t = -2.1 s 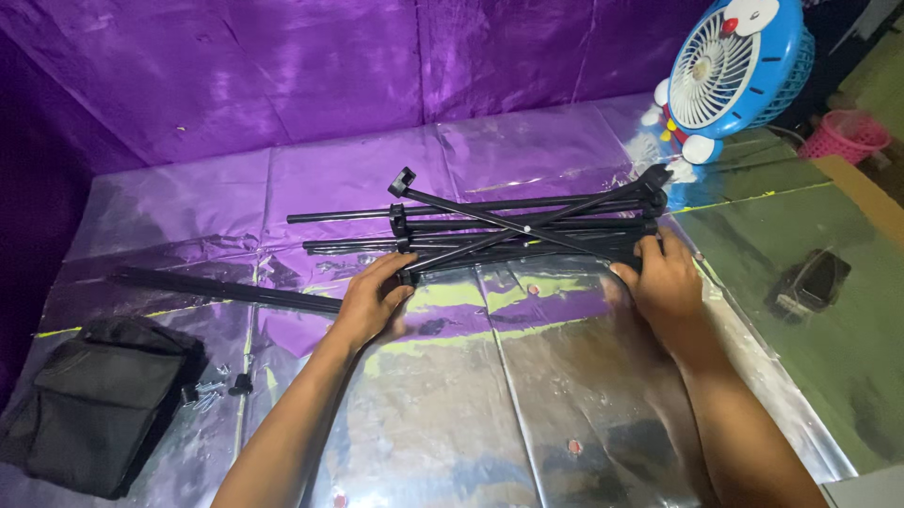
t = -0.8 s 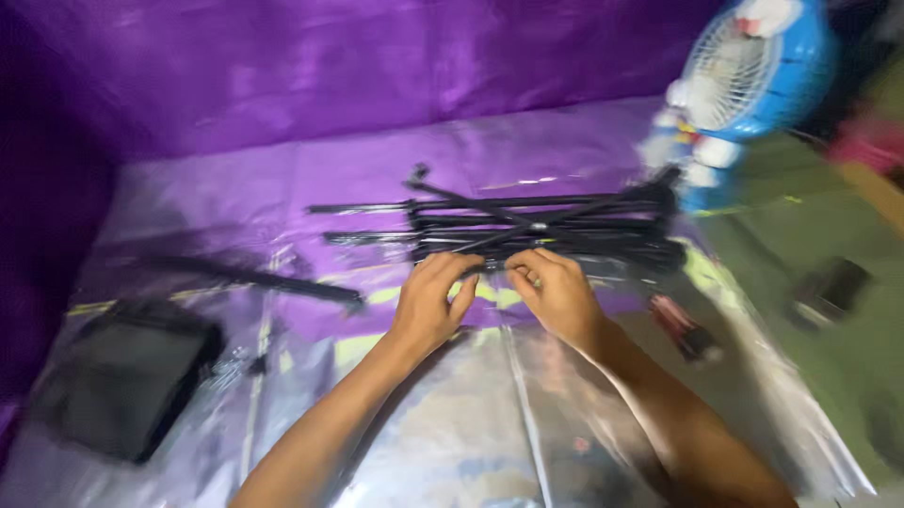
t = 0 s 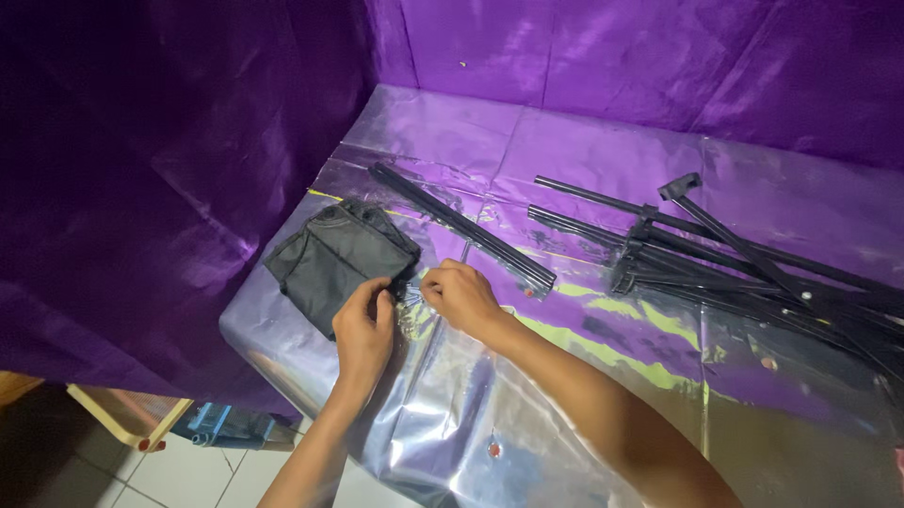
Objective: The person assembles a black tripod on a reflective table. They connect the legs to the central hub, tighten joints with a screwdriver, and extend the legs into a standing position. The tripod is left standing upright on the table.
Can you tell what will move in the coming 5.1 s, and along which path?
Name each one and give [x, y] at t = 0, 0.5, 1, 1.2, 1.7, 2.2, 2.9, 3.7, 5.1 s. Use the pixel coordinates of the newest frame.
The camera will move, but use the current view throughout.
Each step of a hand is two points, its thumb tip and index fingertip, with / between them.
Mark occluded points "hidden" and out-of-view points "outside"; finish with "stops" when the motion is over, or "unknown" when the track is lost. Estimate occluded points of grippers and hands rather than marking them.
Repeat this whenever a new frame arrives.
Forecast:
black folding stand frame: [734, 271] [734, 271] [734, 271] [734, 271] [717, 261] [784, 231] [870, 104] [861, 156] outside
crossed pair of black rods with feet: [805, 295] [805, 295] [805, 295] [805, 295] [820, 299] [895, 260] outside outside outside
left hand: [383, 292]/[384, 280] [416, 285]/[418, 271] [570, 271]/[571, 263] [606, 249]/[601, 243] [612, 236]/[617, 222] [639, 223]/[629, 169] outside [735, 276]/[721, 231] outside
right hand: [426, 290]/[425, 289] [434, 291]/[437, 286] [753, 237]/[735, 233] [750, 254]/[792, 228] [767, 263]/[766, 247] [855, 202]/[866, 185] outside outside outside

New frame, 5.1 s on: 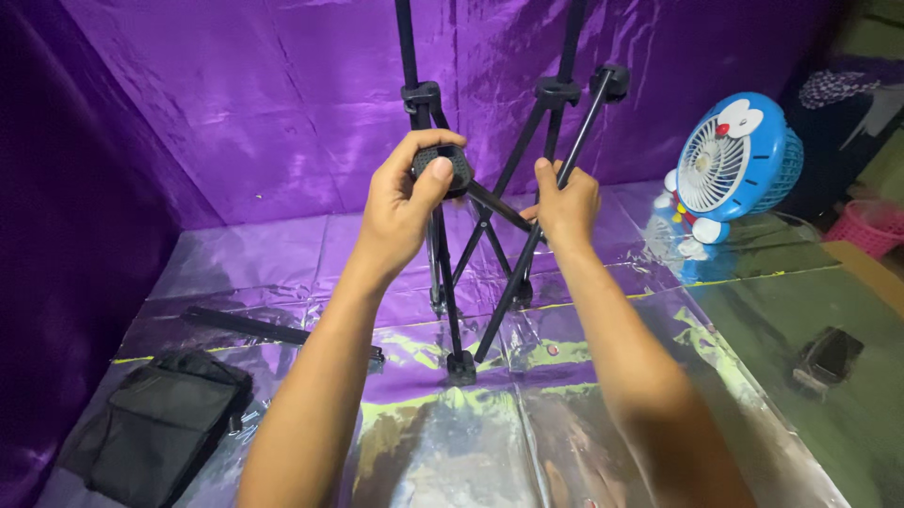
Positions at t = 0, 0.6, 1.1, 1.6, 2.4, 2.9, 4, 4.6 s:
black folding stand frame: [480, 212] [481, 225] [477, 227] [478, 225] [484, 230] [488, 226] stops
crossed pair of black rods with feet: [538, 230] [523, 284] [518, 281] [519, 292] [527, 292] [527, 289] [533, 284] [533, 284]
left hand: [451, 159]/[464, 140] [444, 137]/[452, 154] [434, 132]/[455, 159] [427, 150]/[455, 159] [434, 152]/[463, 169] stops
right hand: [540, 158]/[542, 172] [560, 212]/[563, 203] [550, 212]/[559, 203] [542, 223]/[548, 209] [572, 227]/[583, 215] [594, 239]/[581, 249] [596, 273]/[585, 254] [559, 278]/[562, 251]

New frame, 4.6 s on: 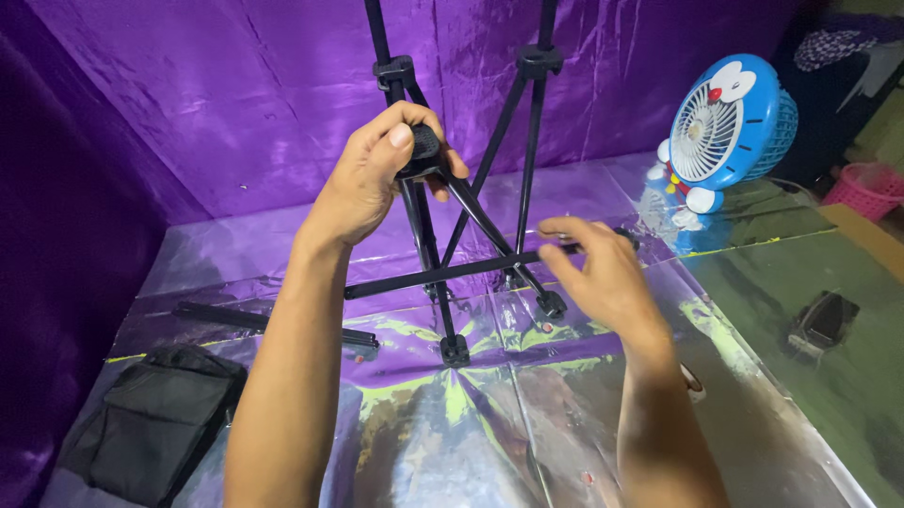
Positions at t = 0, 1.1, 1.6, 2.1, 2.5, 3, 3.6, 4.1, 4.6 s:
crossed pair of black rods with feet: [514, 260] [626, 205] [554, 192] [547, 195] [593, 221] [606, 246] [592, 249] [588, 250] [605, 255]
left hand: [403, 123]/[437, 139] [405, 222]/[405, 169] [439, 271]/[412, 246] [407, 297]/[383, 270] [397, 300]/[358, 278] [521, 306]/[522, 285] [565, 296]/[571, 280] [584, 315]/[587, 295] [555, 289]/[574, 276]
right hand: [543, 251]/[545, 224] [612, 213]/[611, 216] [518, 192]/[532, 199] [515, 194]/[529, 200] [585, 218]/[576, 223] [596, 237]/[603, 230] [575, 240]/[587, 242] [580, 247]/[585, 249] [591, 274]/[585, 248]

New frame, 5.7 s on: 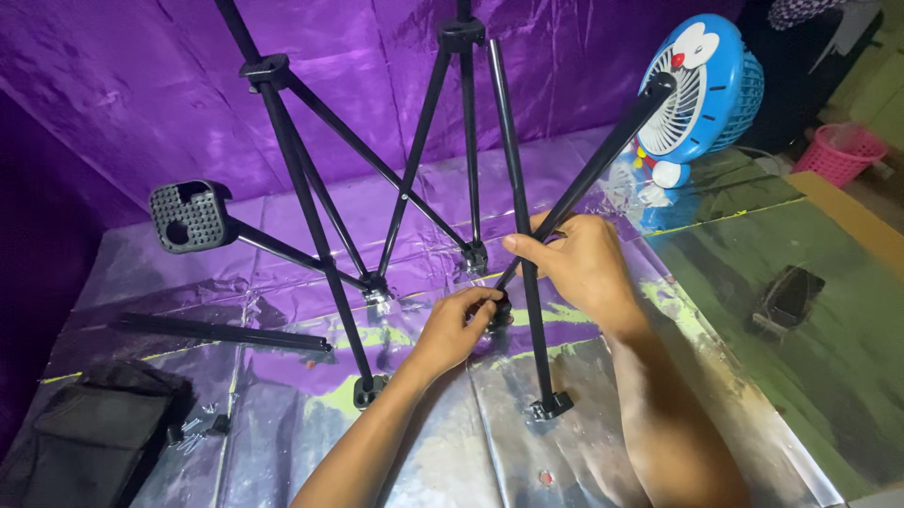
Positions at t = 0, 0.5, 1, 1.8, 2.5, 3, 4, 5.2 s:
black folding stand frame: [404, 192] [404, 192] [404, 192] [404, 192] [404, 192] [404, 192] [408, 176] [320, 214]
crossed pair of black rods with feet: [528, 248] [532, 248] [549, 236] [559, 265] [528, 238] [527, 234] [485, 257] [300, 372]
left hand: [493, 305]/[500, 294] [482, 306]/[488, 299] [458, 295]/[459, 281] [499, 246]/[494, 195] [516, 263]/[510, 254] [517, 261]/[509, 247] [488, 66]/[463, 27] [348, 206]/[350, 154]
right hand: [509, 241]/[522, 237] [512, 239]/[515, 240] [531, 227]/[535, 230] [528, 240]/[558, 278] [502, 199]/[527, 238] [508, 194]/[529, 236] [470, 191]/[488, 229] [460, 198]/[456, 187]

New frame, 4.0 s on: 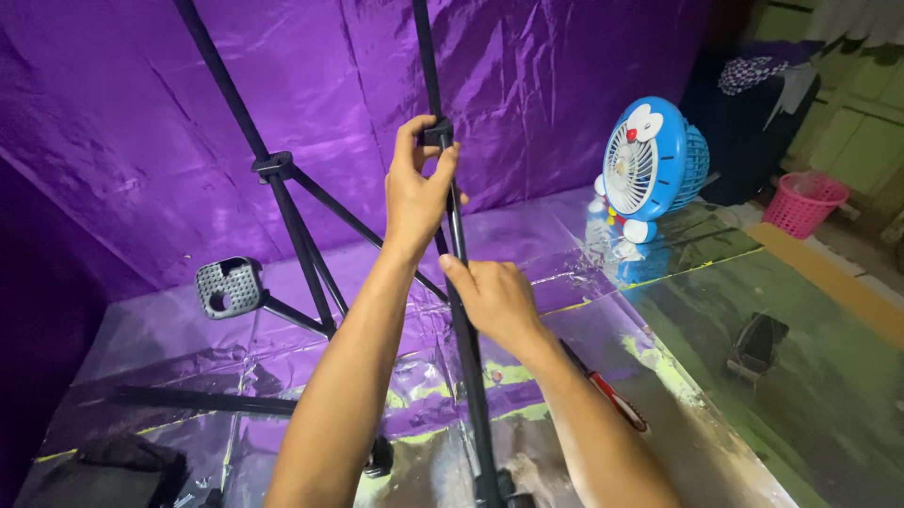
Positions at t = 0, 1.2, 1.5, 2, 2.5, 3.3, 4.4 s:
black folding stand frame: [388, 247] [301, 289] [275, 297] [273, 298] [283, 304] [296, 301] [321, 288]
crossed pair of black rods with feet: [463, 317] [282, 441] [256, 459] [253, 464] [264, 463] [272, 465] [331, 440]
small silver screw: hidden [406, 269] [356, 267] [335, 291] [339, 293] [354, 280] [404, 265]
left hand: [455, 152]/[432, 121] [329, 282]/[332, 236] [303, 294]/[308, 246] [300, 296]/[311, 250] [315, 295]/[328, 251] [332, 286]/[343, 246] [387, 266]/[393, 233]
right hand: [445, 258]/[466, 290] [428, 270]/[426, 260] [381, 259]/[383, 250] [356, 287]/[364, 275] [347, 293]/[363, 289] [366, 278]/[378, 281] [417, 268]/[421, 261]

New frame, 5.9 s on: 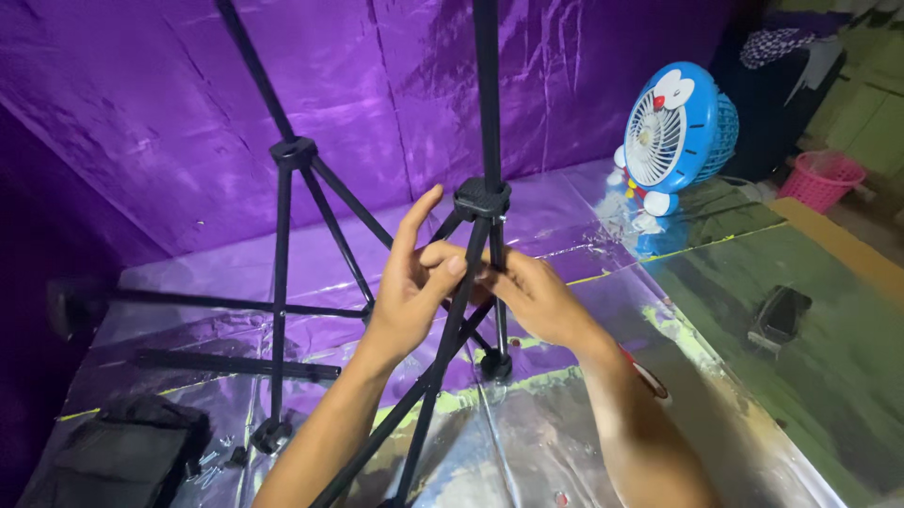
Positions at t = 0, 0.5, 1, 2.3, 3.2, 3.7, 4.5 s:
black folding stand frame: [403, 254] [414, 243] [430, 250] [430, 245] [457, 213] [478, 179] [466, 197]
crossed pair of black rods with feet: [431, 381] [482, 305] [502, 320] [500, 322] [486, 302] [427, 264] [425, 274]
small silver screw: hidden [514, 144] [547, 161] [538, 159] [569, 134] hidden hidden
left hand: [457, 259]/[437, 194] [441, 301]/[455, 287] [509, 293]/[513, 256] [505, 326]/[513, 314] [504, 319]/[511, 309] [479, 293]/[496, 291] [470, 303]/[482, 298]
right hand: [484, 276]/[473, 268] [497, 204]/[491, 205] [511, 218]/[502, 216] [514, 243]/[516, 242] [518, 258]/[513, 282] [514, 254]/[520, 291] [491, 274]/[498, 285]

